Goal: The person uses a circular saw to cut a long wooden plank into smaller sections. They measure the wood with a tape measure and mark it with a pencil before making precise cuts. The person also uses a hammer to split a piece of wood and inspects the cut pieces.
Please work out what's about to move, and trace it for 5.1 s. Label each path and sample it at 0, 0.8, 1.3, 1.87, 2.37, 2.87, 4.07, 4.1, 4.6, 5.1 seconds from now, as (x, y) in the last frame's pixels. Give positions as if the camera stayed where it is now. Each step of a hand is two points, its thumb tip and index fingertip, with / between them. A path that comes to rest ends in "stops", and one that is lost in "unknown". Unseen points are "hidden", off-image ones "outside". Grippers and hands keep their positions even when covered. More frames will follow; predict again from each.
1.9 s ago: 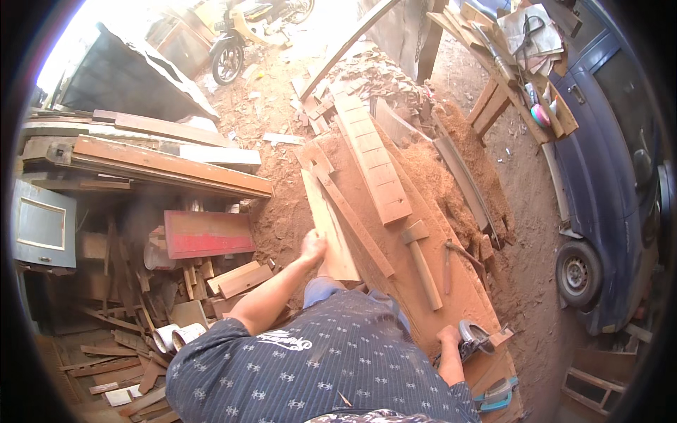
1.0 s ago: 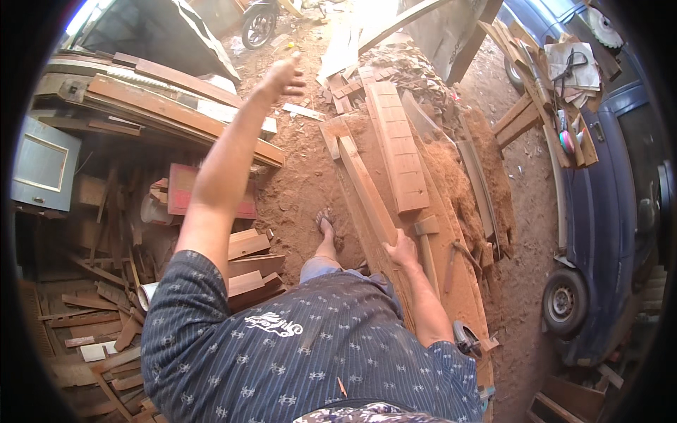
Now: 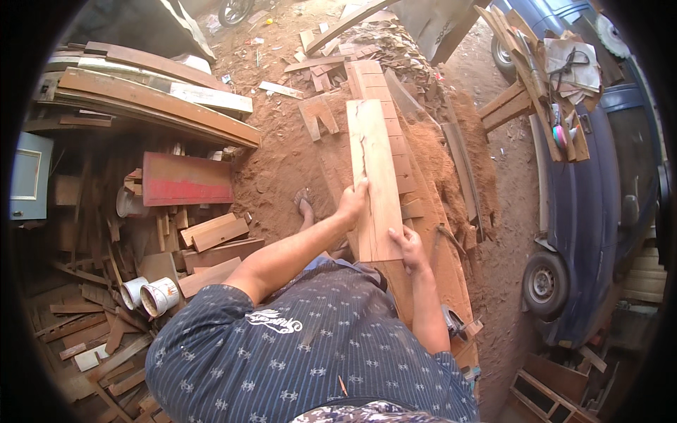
cracked wooden plank: (373, 178) (404, 132) (397, 136) (390, 142) (388, 111) stops
wooden-handled hatchet: (411, 211) (411, 227) (424, 240) (434, 239) stops
blue and pink tape measure: (560, 136) (560, 136) (560, 136) (560, 136) (560, 136) (560, 136) (454, 167) (438, 170) (400, 183) (396, 187)
left hand: (364, 180)/(369, 189) (388, 127)/(396, 145) (388, 143)/(395, 152) (395, 175)/(386, 182) (346, 207)/(351, 211) (342, 181)/(334, 164) (396, 161)/(398, 172) (405, 161)/(407, 172) (397, 127)/(391, 136) (375, 91)/(375, 93)
right hand: (390, 230)/(387, 225) (404, 236)/(420, 226) (422, 252)/(431, 242) (419, 250)/(425, 247) (412, 258)/(417, 256) (381, 175)/(370, 172) (469, 155)/(460, 155) (449, 160)/(441, 160) (397, 174)/(401, 171) (390, 176)/(395, 180)

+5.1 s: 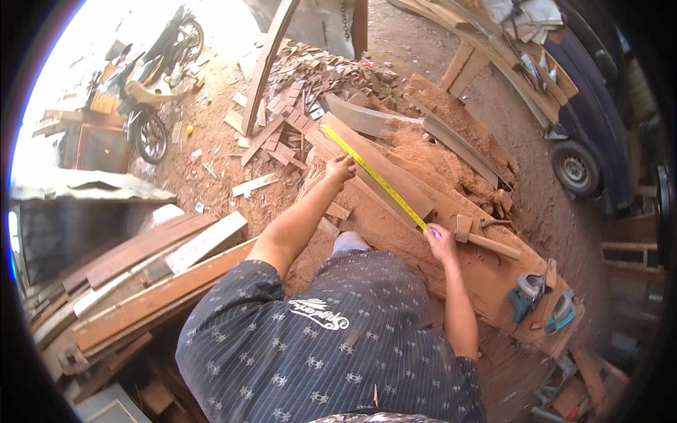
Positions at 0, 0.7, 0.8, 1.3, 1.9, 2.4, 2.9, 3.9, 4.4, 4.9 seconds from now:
left hand: (351, 156)/(350, 155) (363, 175)/(360, 179) (363, 174)/(360, 178) (364, 175)/(361, 179) (366, 176)/(359, 180) (366, 176)/(360, 180) (364, 176)/(354, 175) (393, 193)/(377, 168) (405, 203)/(384, 168) (405, 205)/(384, 169)

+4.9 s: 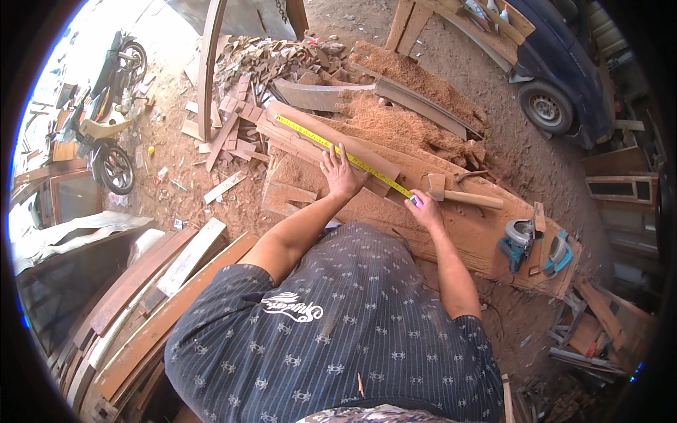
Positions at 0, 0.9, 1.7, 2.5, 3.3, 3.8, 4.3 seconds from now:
blue and pink tape measure: (415, 199) (417, 201) (417, 202) (510, 46) (428, 32) stops
left hand: (369, 174)/(339, 144) (370, 174)/(339, 144) (370, 174)/(340, 145) (284, 233)/(280, 243) (310, 273)/(317, 276) (375, 328)/(379, 332) (343, 362)/(338, 380)

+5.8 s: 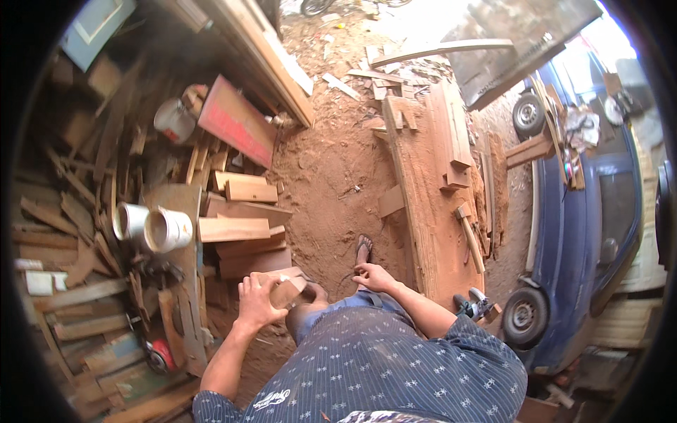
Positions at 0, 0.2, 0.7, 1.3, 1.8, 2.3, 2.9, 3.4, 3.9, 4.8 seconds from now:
brown slotted plank: (277, 281) (324, 248) (459, 147) (445, 145) (435, 161) (428, 158) (429, 166) (414, 175) (427, 179) (427, 183)
plain wooden plank: (288, 292) (332, 266) (450, 186) (461, 160) (461, 165) (489, 178) stops
left hand: (283, 311)/(277, 281) (317, 294)/(324, 255) (492, 164)/(537, 142) (459, 130)/(469, 143) (439, 137)/(442, 147) (430, 124)/(434, 142) (426, 157)/(408, 155) (319, 219)/(308, 218) (336, 210)/(327, 212) (424, 150)/(421, 156)
right hand: (356, 282)/(358, 268) (353, 269)/(353, 231) (446, 206)/(472, 167) (483, 173)/(477, 168) (472, 189)/(481, 182) (485, 172)/(493, 174) (447, 194)/(450, 183) (416, 214)/(428, 202) (440, 190)/(434, 188) (464, 213)/(451, 198)

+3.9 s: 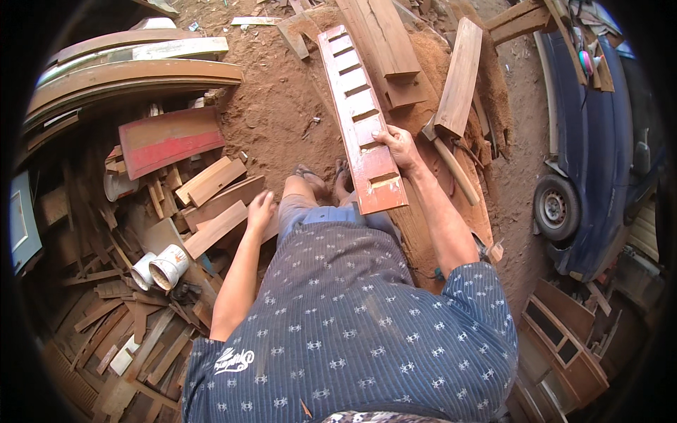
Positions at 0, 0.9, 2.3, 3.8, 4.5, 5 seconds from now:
brown slotted plank: (361, 116) (342, 151) (319, 135) (343, 108) (344, 98) (363, 123)
left hand: (271, 193)/(269, 193) (309, 111)/(320, 110) (313, 138)/(310, 123) (283, 119)/(298, 122) (248, 225)/(257, 231) (255, 173)/(257, 175)
right hand: (376, 135)/(370, 131) (402, 186)/(382, 160) (345, 111)/(351, 89) (360, 140)/(374, 123) (353, 141)/(368, 125) (420, 204)/(421, 206)

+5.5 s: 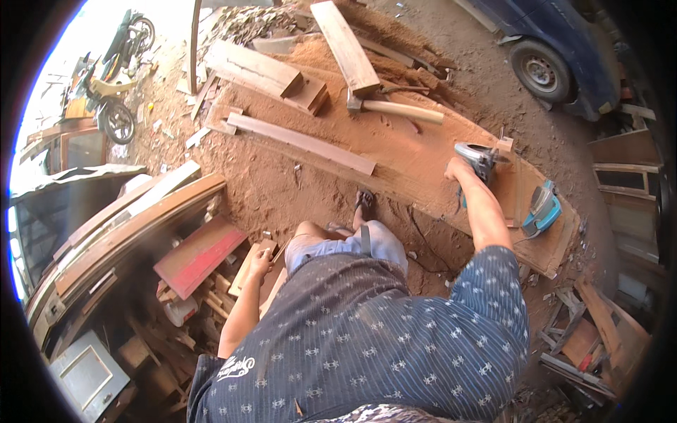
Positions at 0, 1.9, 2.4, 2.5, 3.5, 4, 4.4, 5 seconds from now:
teal circular saw: (476, 167) (393, 209) (385, 206) (383, 204) (357, 197) (344, 194) (332, 188) (319, 184)
left hand: (269, 246)/(271, 250) (372, 192)/(364, 187) (364, 187)/(359, 183) (363, 187)/(357, 182) (342, 182)/(340, 180) (330, 179)/(327, 178) (319, 176)/(317, 175) (311, 173)/(310, 173)
right hand: (447, 177)/(454, 172) (402, 227)/(407, 217) (394, 223)/(399, 212) (394, 222)/(398, 211) (370, 216)/(372, 208) (356, 212)/(359, 203) (344, 211)/(348, 199) (333, 200)/(335, 189)

